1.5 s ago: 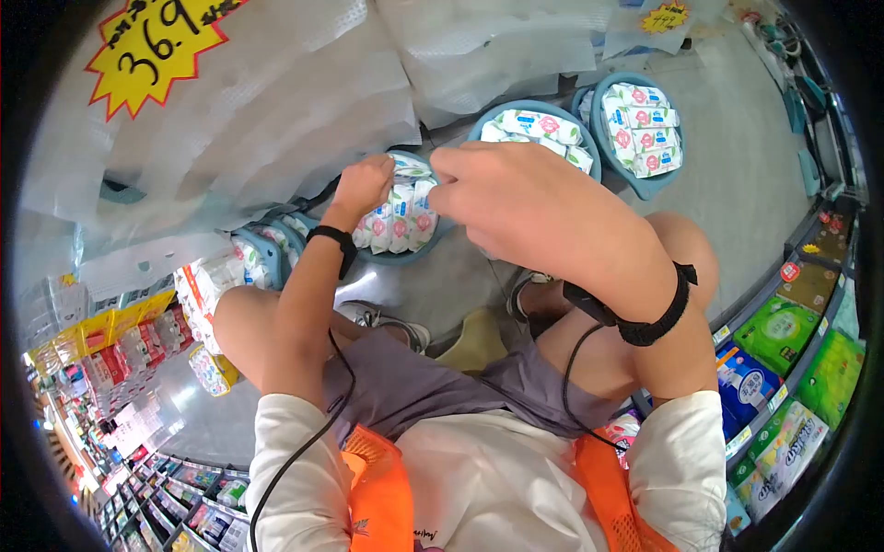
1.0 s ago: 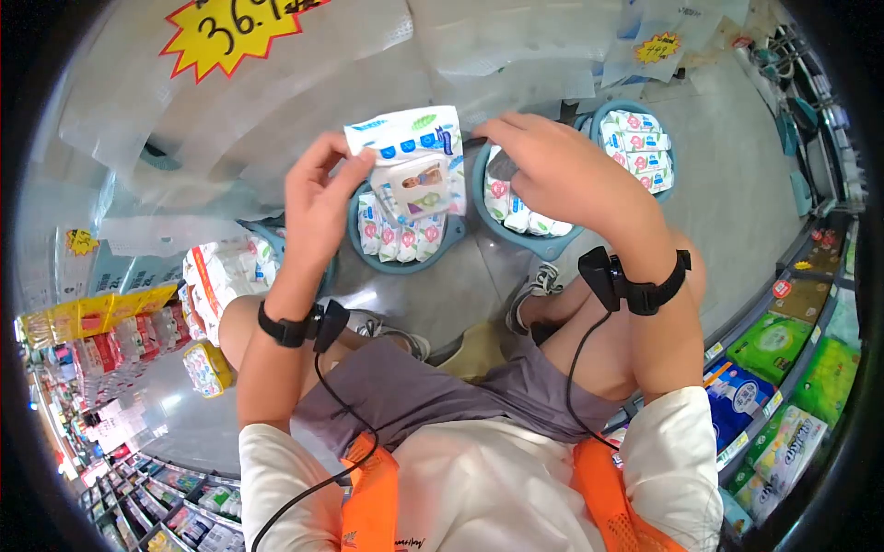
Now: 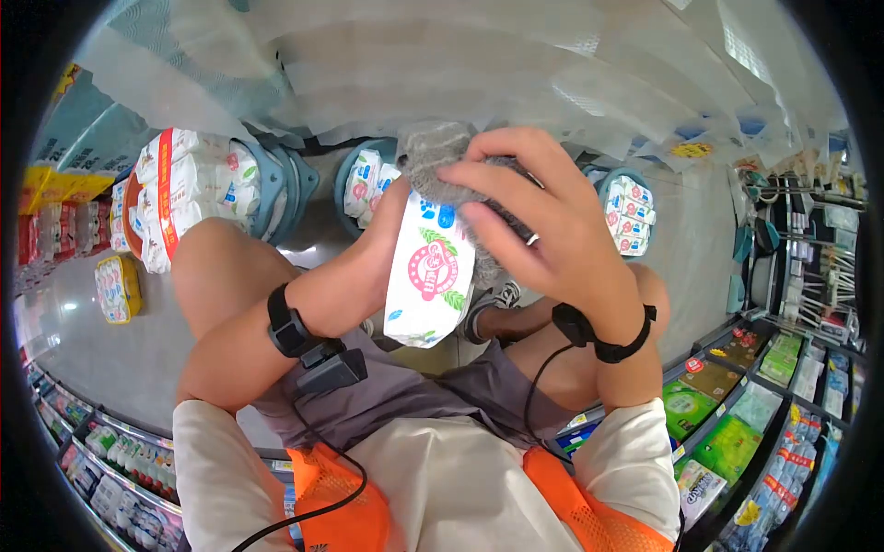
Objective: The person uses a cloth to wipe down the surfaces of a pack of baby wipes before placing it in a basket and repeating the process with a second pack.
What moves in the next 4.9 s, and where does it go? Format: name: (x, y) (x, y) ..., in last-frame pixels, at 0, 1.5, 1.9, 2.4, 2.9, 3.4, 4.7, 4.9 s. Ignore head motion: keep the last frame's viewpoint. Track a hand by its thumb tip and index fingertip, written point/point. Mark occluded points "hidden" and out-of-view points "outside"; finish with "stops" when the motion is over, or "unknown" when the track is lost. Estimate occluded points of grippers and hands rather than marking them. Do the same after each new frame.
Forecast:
white pack of baby wipes: (431, 262) (460, 198) (411, 208) (402, 221) (392, 213) (440, 164) (475, 198) (477, 207)
gray fuzzy cloth: (456, 172) (426, 242) (462, 202) (484, 194) (429, 173) (444, 119) (572, 156) (573, 160)
left hand: (424, 166)/(485, 191) (433, 145)/(490, 164) (390, 133)/(457, 142) (420, 138)/(496, 145) (389, 113)/(467, 116) (393, 83)/(480, 95) (442, 125)/(515, 142) (447, 128)/(513, 143)
right hand: (479, 209)/(470, 176) (469, 297)/(459, 285) (471, 251)/(448, 226) (484, 222)/(472, 205) (438, 292)/(421, 223) (481, 235)/(471, 162) (572, 163)/(582, 128) (557, 184)/(571, 154)

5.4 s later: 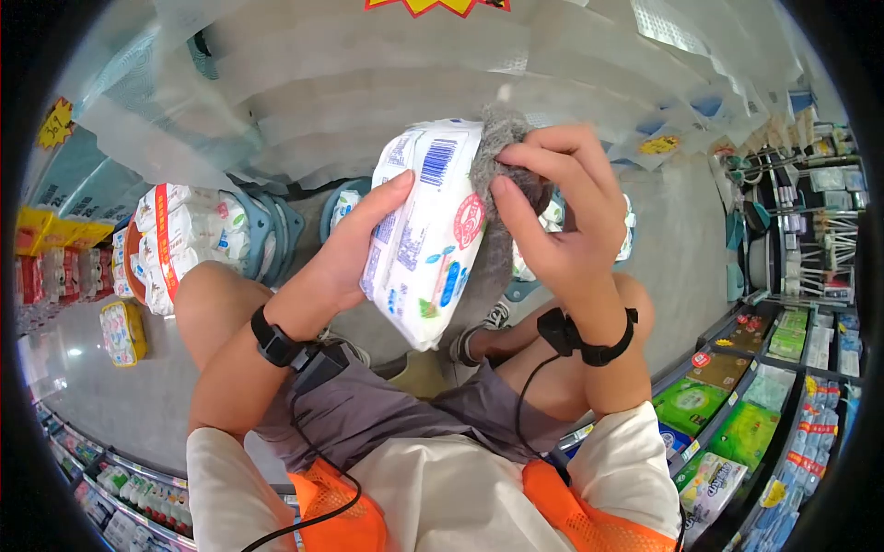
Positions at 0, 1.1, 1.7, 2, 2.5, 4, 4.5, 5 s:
white pack of baby wipes: (428, 232) (429, 173) (421, 181) (416, 176) (424, 175) (419, 213) (416, 206) (436, 176)
gray fuzzy cloth: (500, 172) (560, 158) (531, 163) (493, 174) (503, 180) (449, 179) (439, 174) (533, 188)
left hand: (399, 170)/(453, 180) (448, 211)/(403, 141) (446, 197)/(409, 150) (448, 203)/(407, 153) (453, 203)/(406, 156) (462, 236)/(435, 179) (454, 232)/(420, 168) (453, 211)/(405, 152)
right hand: (499, 181)/(505, 156) (596, 137)/(599, 118) (511, 159)/(528, 142) (472, 180)/(476, 153) (493, 167)/(488, 142) (454, 226)/(441, 200) (482, 212)/(467, 196) (541, 160)/(529, 142)

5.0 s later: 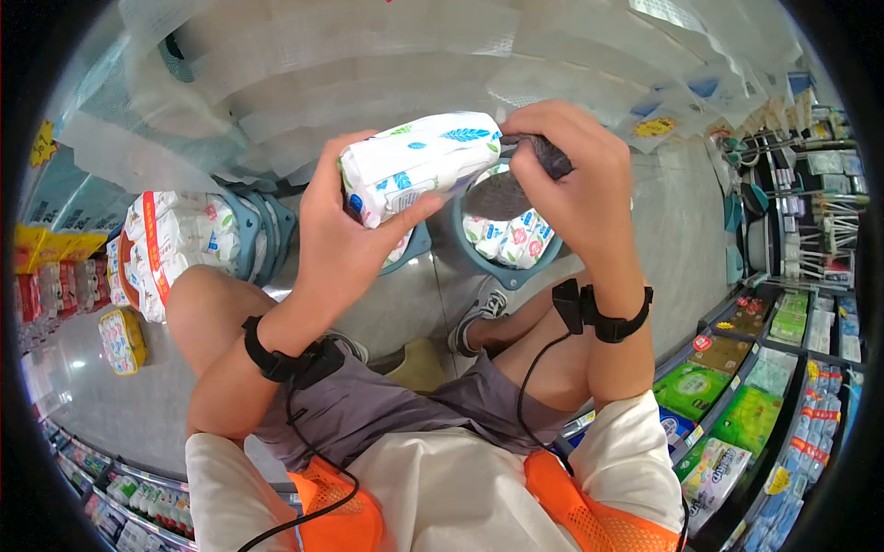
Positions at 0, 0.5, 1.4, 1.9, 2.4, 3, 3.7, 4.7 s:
white pack of baby wipes: (418, 166) (419, 188) (430, 204) (417, 161) (392, 184) (364, 186) (389, 217) (382, 233)
gray fuzzy cloth: (522, 174) (503, 180) (488, 229) (505, 180) (470, 141) (353, 265) (376, 201) (422, 172)
left hand: (438, 201)/(385, 142) (426, 209)/(405, 149) (406, 210)/(420, 170) (416, 190)/(373, 126) (363, 137)/(407, 141) (386, 162)/(443, 166) (322, 159)/(408, 154) (344, 150)/(421, 142)
right hand: (530, 143)/(517, 125) (501, 170)/(489, 145) (477, 191)/(473, 173) (516, 146)/(509, 132) (507, 131)/(500, 103) (407, 287)/(384, 279) (410, 255)/(389, 238) (449, 219)/(445, 204)

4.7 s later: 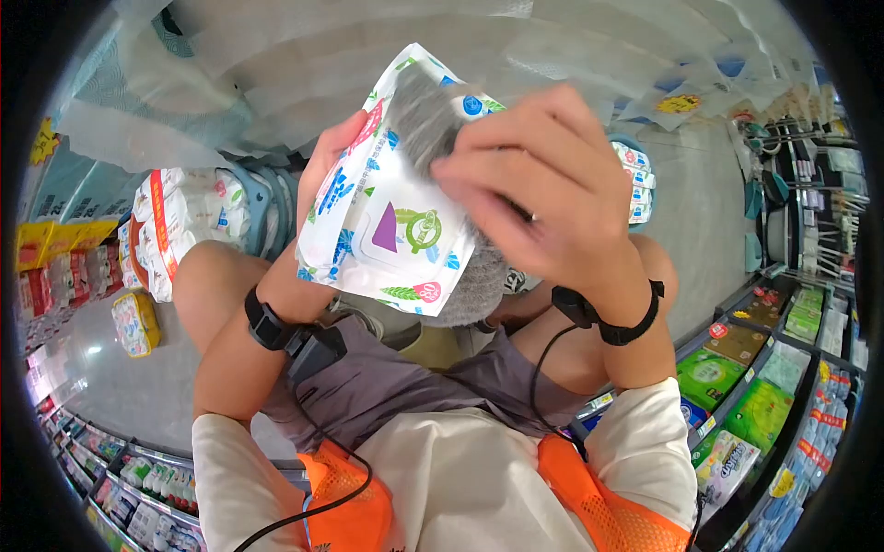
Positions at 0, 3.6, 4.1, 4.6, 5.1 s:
white pack of baby wipes: (394, 200) hidden hidden hidden (388, 143)
gray fuzzy cloth: (435, 131) hidden hidden hidden (415, 175)
right hand: (466, 183)/(461, 165) (477, 369)/(478, 314) (495, 306)/(509, 255) (535, 268)/(550, 226) (552, 265)/(571, 226)

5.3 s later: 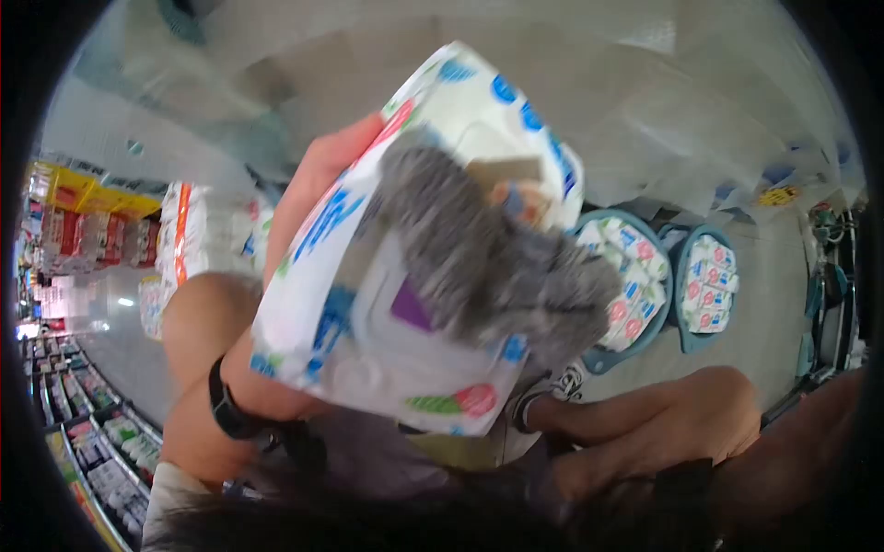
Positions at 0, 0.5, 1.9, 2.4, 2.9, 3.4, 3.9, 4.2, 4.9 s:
white pack of baby wipes: (401, 255) (418, 253) (529, 212) (500, 237) (484, 205) (441, 234) (449, 221) (446, 217) (436, 210)
gray fuzzy cloth: (490, 255) (508, 243) (691, 114) (393, 461) (782, 169) (776, 264) (764, 278) (744, 252) (731, 263)
left hand: (360, 134)/(465, 137) (375, 172)/(418, 127) (384, 90)/(524, 128) (428, 134)/(543, 178) (501, 209)/(476, 158) (454, 220)/(408, 206) (458, 203)/(414, 196) (452, 206)/(417, 196) (452, 222)/(416, 206)
right hand: (631, 437)/(675, 385) (592, 460)/(647, 395) (681, 180)/(694, 117) (522, 435)/(449, 433) (805, 204)/(837, 140) (789, 285)/(844, 248) (772, 299)/(817, 260) (758, 296)/(797, 254) (749, 309)/(780, 265)

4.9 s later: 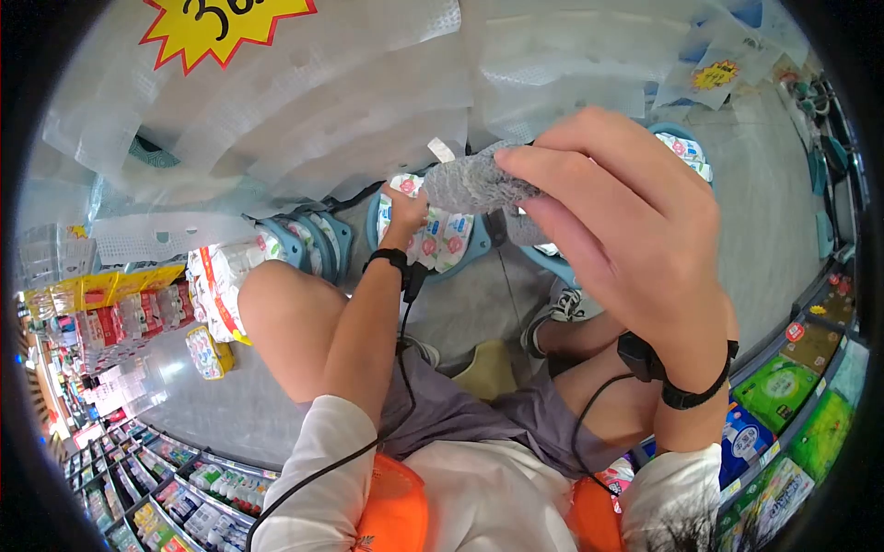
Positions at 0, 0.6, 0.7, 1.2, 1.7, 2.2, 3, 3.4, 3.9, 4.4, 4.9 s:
white pack of baby wipes: (412, 186) (426, 189) (427, 189) (433, 189) (430, 190) (430, 190) (430, 190) (430, 190) (430, 190) hidden hidden
gray fuzzy cloth: (483, 184) (487, 185) (487, 186) (476, 187) (492, 188) (509, 172) (493, 168) (528, 144) (384, 217) (314, 245) (421, 223)
left hand: (423, 194)/(392, 190) (441, 212)/(407, 190) (440, 220)/(412, 196) (455, 195)/(407, 175) (449, 202)/(414, 174) (454, 201)/(410, 176) (426, 211)/(412, 185) (476, 194)/(478, 180) (434, 246)/(440, 186) (392, 244)/(414, 213) (431, 203)/(462, 192)
right hand: (554, 203)/(528, 166) (560, 207)/(530, 163) (560, 205)/(529, 162) (550, 203)/(513, 160) (561, 203)/(532, 160) (574, 197)/(544, 146) (551, 175)/(524, 138) (553, 140)/(545, 108) (439, 236)/(408, 215) (372, 262)/(323, 238) (457, 205)/(397, 187)

